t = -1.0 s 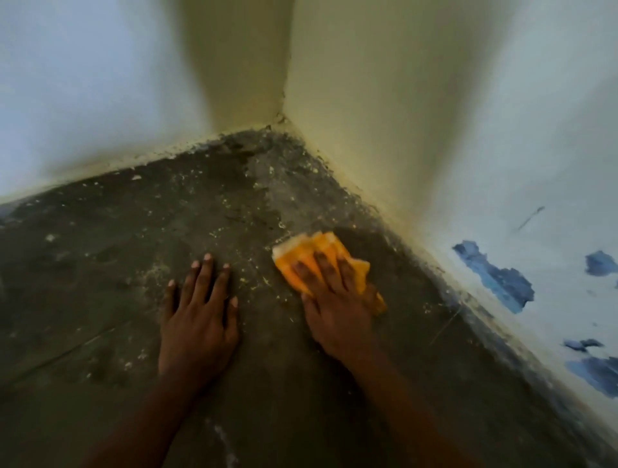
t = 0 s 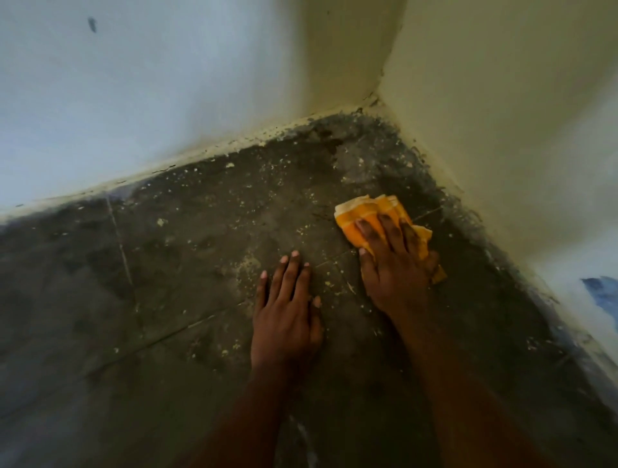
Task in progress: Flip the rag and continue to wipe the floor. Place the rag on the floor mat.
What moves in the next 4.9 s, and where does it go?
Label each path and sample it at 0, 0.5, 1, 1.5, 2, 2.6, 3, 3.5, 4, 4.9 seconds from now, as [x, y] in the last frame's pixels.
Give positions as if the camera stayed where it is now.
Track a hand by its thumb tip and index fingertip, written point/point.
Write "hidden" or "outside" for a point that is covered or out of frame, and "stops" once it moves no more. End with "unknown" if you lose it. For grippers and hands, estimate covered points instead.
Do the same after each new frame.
orange striped rag: [386, 230] [396, 214] [390, 168] [375, 125] [367, 128] [435, 206] [433, 264] [369, 366] hidden hidden
left hand: [314, 298]/[305, 264] [293, 235]/[285, 202] [290, 230]/[284, 199] [291, 232]/[287, 200] [291, 232]/[286, 200] [292, 233]/[286, 202] [298, 266]/[294, 231] [308, 375]/[296, 339] unknown
right hand: [364, 251]/[366, 222] [367, 225]/[383, 198] [362, 176]/[376, 153] [342, 133]/[356, 109] [330, 138]/[344, 114] [410, 217]/[421, 194] [406, 273]/[416, 246] [365, 386]/[360, 334] unknown

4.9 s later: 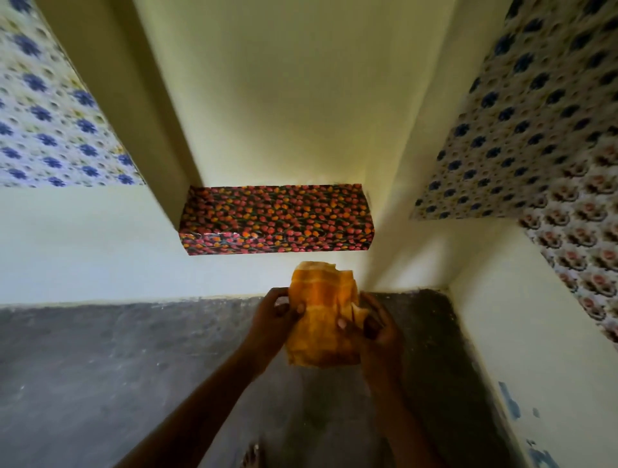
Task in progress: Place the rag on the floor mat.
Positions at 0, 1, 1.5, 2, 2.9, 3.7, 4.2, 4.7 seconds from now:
orange striped rag: [323, 314] [274, 217] [257, 180] [241, 180] [211, 182] [237, 173] [269, 195] [269, 201]
left hand: [304, 303]/[302, 295] [244, 212]/[254, 212] [229, 143]/[240, 146] [227, 144]/[229, 142] [198, 179]/[204, 159] [225, 169]/[219, 150] [260, 198]/[262, 185] [258, 199]/[257, 191]
right hand: [335, 326]/[356, 298] [299, 219]/[293, 217] [306, 203]/[300, 201] [252, 167]/[254, 171] [219, 175]/[265, 159] [252, 164]/[263, 163] [279, 194]/[284, 184] [276, 196]/[285, 193]

